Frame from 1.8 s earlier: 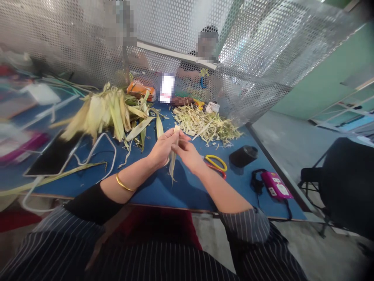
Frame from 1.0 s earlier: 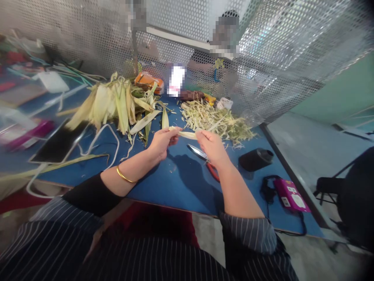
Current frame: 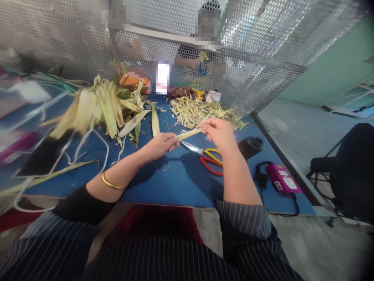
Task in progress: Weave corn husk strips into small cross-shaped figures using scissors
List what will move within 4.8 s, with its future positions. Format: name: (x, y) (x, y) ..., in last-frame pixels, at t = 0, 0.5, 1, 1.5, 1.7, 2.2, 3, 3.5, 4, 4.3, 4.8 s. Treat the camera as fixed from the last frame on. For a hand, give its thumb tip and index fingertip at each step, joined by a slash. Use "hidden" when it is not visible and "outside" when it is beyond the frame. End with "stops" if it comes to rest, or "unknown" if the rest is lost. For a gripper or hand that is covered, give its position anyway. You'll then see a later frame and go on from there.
bunch of pale corn husk strips: (186, 135) (180, 129) (184, 138) (169, 156) (168, 152) (166, 151) (159, 138) (157, 138) (166, 151) (167, 153) (167, 154)
left hand: (178, 139)/(178, 147) (176, 133)/(177, 142) (182, 145)/(182, 154) (183, 142)/(184, 145) (177, 136)/(180, 138) (173, 134)/(175, 134) (155, 116)/(157, 117) (153, 116)/(154, 116) (175, 131)/(176, 133) (180, 135)/(183, 138) (184, 138)/(185, 143)
right hand: (201, 124)/(202, 129) (186, 132)/(182, 127) (200, 121)/(199, 127) (180, 133)/(181, 139) (207, 121)/(202, 122) (201, 135)/(193, 130) (168, 148)/(170, 143) (164, 151)/(164, 150) (180, 133)/(180, 131) (183, 133)/(183, 135) (187, 129)/(188, 133)

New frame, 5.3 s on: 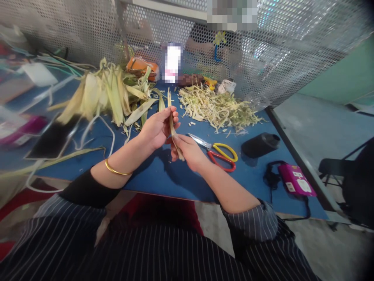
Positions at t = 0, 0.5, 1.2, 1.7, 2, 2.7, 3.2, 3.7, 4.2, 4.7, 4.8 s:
bunch of pale corn husk strips: (172, 129) (167, 128) (167, 145) (168, 144) (168, 143) (168, 142) (168, 141) (174, 130) (177, 137) (175, 141) (175, 141)
thin white thread: hidden hidden (220, 131) (223, 132) (223, 135) (233, 107) (231, 88) (216, 123) (197, 143) (195, 145) (195, 145)
left hand: (172, 109)/(174, 110) (171, 114)/(169, 113) (179, 123)/(177, 124) (180, 125)/(180, 126) (180, 125)/(181, 127) (180, 125)/(180, 126) (180, 125)/(180, 126) (187, 110)/(187, 116) (189, 120)/(189, 124) (192, 129)/(191, 135) (192, 130)/(192, 135)
right hand: (173, 135)/(171, 145) (164, 146)/(169, 153) (223, 132)/(223, 133) (228, 125)/(226, 124) (231, 123)/(228, 120) (239, 92)/(239, 88) (238, 80)/(240, 71) (223, 103)/(217, 93) (192, 125)/(189, 106) (187, 125)/(186, 113) (187, 124)/(186, 112)

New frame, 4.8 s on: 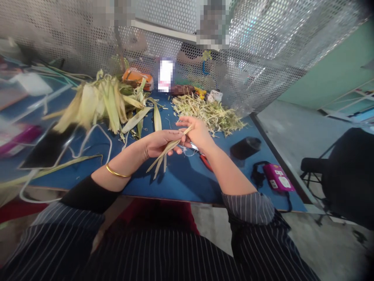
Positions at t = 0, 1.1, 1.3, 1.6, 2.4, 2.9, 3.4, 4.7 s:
bunch of pale corn husk strips: (170, 147) (157, 143) (157, 146) (158, 143) (157, 143) (157, 143) (156, 140) (167, 145)
scissors with red and yellow handles: (202, 156) (202, 156) (202, 156) (207, 154) (222, 164) (215, 157) (230, 156) (231, 156)
thin white thread: (188, 149) (192, 135) (184, 143) (184, 139) (186, 138) (186, 136) (178, 139) (184, 134)
left hand: (185, 136)/(185, 141) (174, 132)/(174, 136) (176, 135)/(176, 138) (173, 132)/(174, 135) (173, 129)/(173, 133) (175, 129)/(175, 133) (173, 127)/(172, 131) (181, 132)/(181, 135)
right hand: (181, 130)/(179, 120) (214, 136)/(213, 137) (215, 145)/(216, 146) (214, 163)/(211, 150) (230, 160)/(216, 167) (211, 149)/(207, 159) (219, 152)/(225, 160) (188, 133)/(188, 137)

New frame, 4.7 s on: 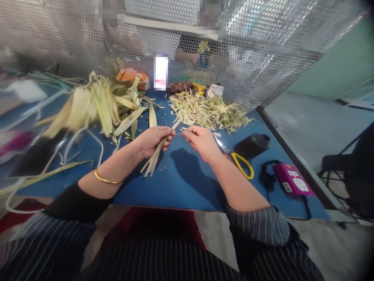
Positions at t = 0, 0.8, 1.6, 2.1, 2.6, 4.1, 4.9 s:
bunch of pale corn husk strips: (160, 148) (162, 150) (169, 148) (157, 142) (167, 146) (154, 133) (173, 133)
thin white thread: (178, 133) (178, 134) (185, 149) (176, 133) (182, 141) (173, 130) (182, 133)
left hand: (174, 132)/(174, 136) (178, 132)/(178, 137) (180, 149)/(180, 156) (174, 129)/(174, 134) (177, 146)/(180, 150) (171, 127)/(173, 129) (177, 133)/(179, 136)
right hand: (182, 132)/(184, 137) (183, 133)/(183, 137) (183, 136)/(184, 139) (180, 137)/(180, 141) (184, 134)/(184, 138) (180, 140)/(176, 143) (187, 133)/(186, 135)

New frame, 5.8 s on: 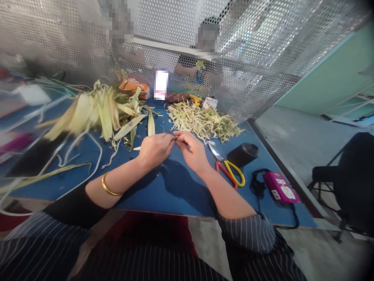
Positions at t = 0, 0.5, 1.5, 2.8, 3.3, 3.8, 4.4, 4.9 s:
bunch of pale corn husk strips: (159, 144) (165, 160) (166, 170) (164, 179) (165, 180) (164, 178) (161, 174) (155, 173)
thin white thread: (175, 139) (178, 139) (174, 148) (174, 155) (174, 152) stops
left hand: (172, 141)/(171, 142) (173, 142)/(176, 140) (171, 147)/(171, 153) (174, 159)/(174, 156) (176, 157)/(174, 159) (173, 152)/(171, 152) (172, 155)/(171, 152) (168, 151)/(172, 151)
right hand: (180, 143)/(177, 146) (183, 141)/(182, 145) (180, 150)/(182, 153) (178, 155)/(178, 158) (179, 150)/(175, 147) (176, 152)/(177, 155) (178, 154)/(171, 150) (171, 154)/(170, 151)

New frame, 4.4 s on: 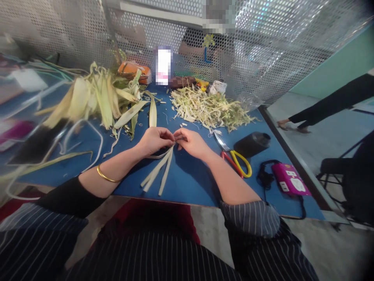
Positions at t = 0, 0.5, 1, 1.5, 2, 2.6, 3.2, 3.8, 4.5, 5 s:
bunch of pale corn husk strips: (163, 163) (157, 162) (157, 161) (158, 154) (156, 157) (159, 162) (162, 164) stops
left hand: (174, 144)/(174, 141) (171, 140)/(174, 139) (172, 138)/(173, 138) (166, 133)/(166, 135) (167, 133)/(166, 135) (174, 134)/(170, 137) (174, 139)/(175, 141) (176, 138)/(175, 142) (176, 138)/(174, 138) (173, 141)/(175, 140)
right hand: (181, 143)/(174, 139) (174, 143)/(172, 140) (174, 140)/(175, 142) (182, 142)/(181, 142) (174, 143)/(174, 143) (176, 143)/(177, 144) (175, 139)/(176, 141) (176, 139)/(177, 139) (176, 140)/(178, 143) (177, 138)/(173, 133)

